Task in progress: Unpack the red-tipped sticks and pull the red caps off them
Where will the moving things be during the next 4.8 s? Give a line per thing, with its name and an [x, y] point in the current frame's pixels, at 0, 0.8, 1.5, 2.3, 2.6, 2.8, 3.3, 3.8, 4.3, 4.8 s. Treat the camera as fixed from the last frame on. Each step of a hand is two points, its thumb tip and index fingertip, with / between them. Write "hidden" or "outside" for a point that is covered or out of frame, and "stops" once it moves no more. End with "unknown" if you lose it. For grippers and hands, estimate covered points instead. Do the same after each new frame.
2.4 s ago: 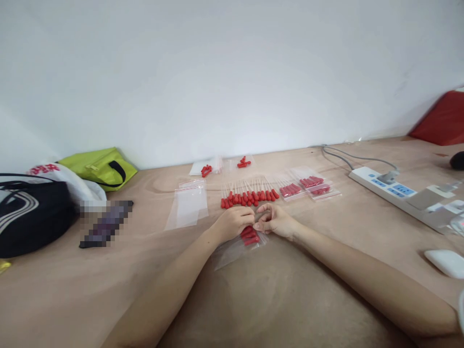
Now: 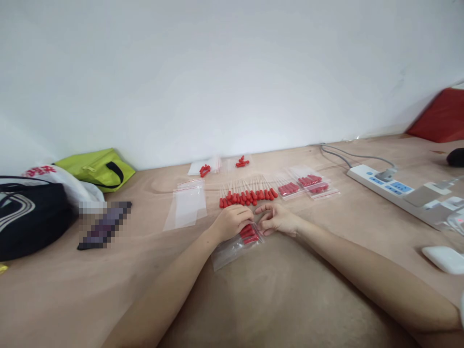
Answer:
clear zip bag: [239, 244] [238, 245] [239, 239] [237, 243] [239, 237] [241, 232] [241, 231] [241, 232] stops
left hand: [252, 220]/[252, 223] [257, 224]/[256, 226] [248, 219]/[249, 224] [251, 224]/[246, 230] [247, 219]/[250, 221] [244, 242]/[245, 218] [241, 243]/[245, 218] [240, 242]/[245, 220] stops
right hand: [260, 229]/[256, 214] [260, 228]/[257, 211] [261, 227]/[252, 225] [255, 230]/[258, 232] [262, 224]/[262, 229] [268, 231]/[258, 230] [257, 234]/[250, 224] [256, 236]/[245, 216] [259, 241]/[254, 233] [263, 240]/[261, 229]

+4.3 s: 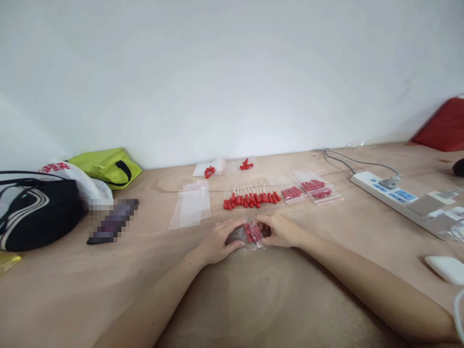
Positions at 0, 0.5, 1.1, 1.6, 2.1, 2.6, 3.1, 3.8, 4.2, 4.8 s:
bunch of red-tipped sticks: hidden [264, 231] [270, 229] [270, 223] [294, 183] [240, 209] [214, 200] stops
left hand: [243, 243]/[247, 223] [242, 242]/[247, 224] [242, 241]/[246, 225] [241, 242]/[246, 227] [236, 222]/[243, 223] [250, 209]/[252, 211] [223, 195]/[221, 199] [215, 199]/[212, 201] [241, 240]/[244, 223] [241, 240]/[245, 223]
right hand: [261, 242]/[256, 234] [265, 241]/[264, 231] [277, 236]/[273, 228] [276, 237]/[266, 229] [291, 187]/[290, 185] [255, 232]/[239, 226] [266, 221]/[264, 222] [265, 228]/[266, 226] [259, 231]/[262, 228] [255, 234]/[258, 227]

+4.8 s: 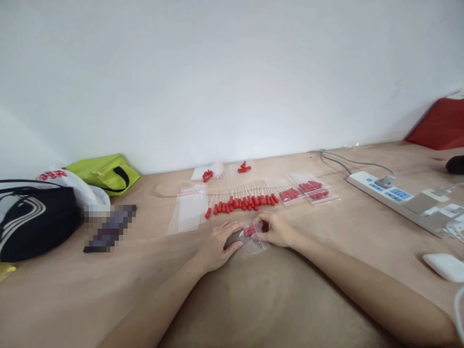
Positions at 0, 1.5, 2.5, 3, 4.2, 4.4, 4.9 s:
clear zip bag: [245, 240] [245, 237] [227, 239] [205, 210] [184, 209] stops
clear zip bag: [286, 191] [286, 191] [286, 191] [286, 191] [286, 191] [288, 192] [264, 199]
bunch of red-tipped sticks: [247, 232] [266, 233] [279, 197] [272, 193] stops
left hand: [240, 244]/[244, 226] [251, 252]/[256, 234] [220, 243]/[219, 221] [205, 209]/[198, 213] [196, 210]/[193, 205] [197, 211]/[195, 206] [205, 205]/[203, 200]
right hand: [255, 237]/[257, 230] [284, 259]/[268, 232] [272, 197]/[273, 196] [270, 186]/[270, 187] [289, 200]/[289, 201] [290, 194]/[292, 195] [279, 183]/[282, 189]

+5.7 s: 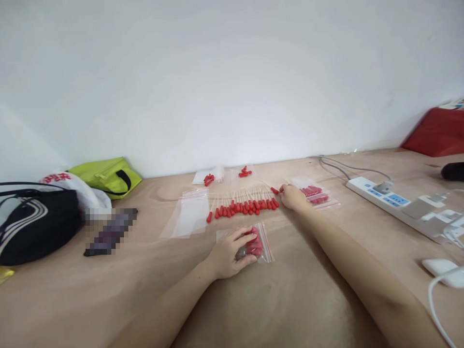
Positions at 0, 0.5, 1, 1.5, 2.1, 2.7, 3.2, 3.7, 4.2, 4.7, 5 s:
single red-tipped stick: hidden [285, 198] [292, 201] [301, 198] stops
left hand: [256, 260]/[259, 237] [256, 259]/[259, 237] [255, 253]/[258, 235] [265, 245]/[267, 232] [260, 243]/[263, 240] [259, 242]/[263, 246] [260, 238]/[260, 241] [258, 237]/[261, 241] [256, 238]/[257, 241] [244, 259]/[247, 233] [244, 250]/[248, 234]
right hand: [281, 193]/[280, 193] [277, 202]/[281, 204] [277, 218]/[278, 221] [269, 244]/[267, 244] [268, 248]/[265, 246] [268, 243]/[264, 248] [266, 247]/[263, 247] [268, 245]/[266, 250] [268, 245]/[268, 250] [274, 252]/[268, 246] [267, 249]/[265, 240]

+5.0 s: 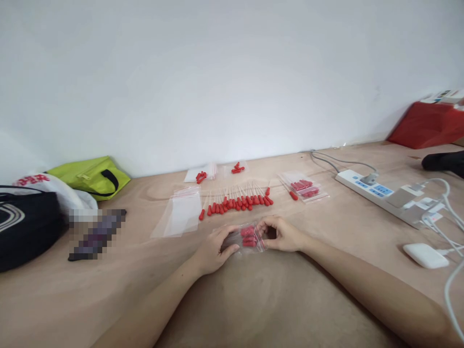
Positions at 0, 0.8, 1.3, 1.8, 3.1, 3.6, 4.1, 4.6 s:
bunch of red-tipped sticks: hidden hidden [252, 230] [261, 227] [278, 196] stops
bunch of red-tipped sticks: hidden hidden hidden hidden [249, 234] [249, 234] [256, 232] [285, 182]
left hand: [236, 247]/[240, 230] [237, 242]/[241, 228] [238, 241]/[241, 229] [237, 241]/[240, 229] [237, 241]/[239, 230] [238, 242]/[242, 231] [240, 249]/[246, 228] [241, 253]/[250, 239]
right hand: [259, 245]/[257, 236] [252, 248]/[252, 231] [259, 238]/[261, 233] [262, 236]/[262, 229] [277, 204]/[276, 198] [256, 234]/[256, 230] [258, 240]/[261, 233] [294, 182]/[292, 180]

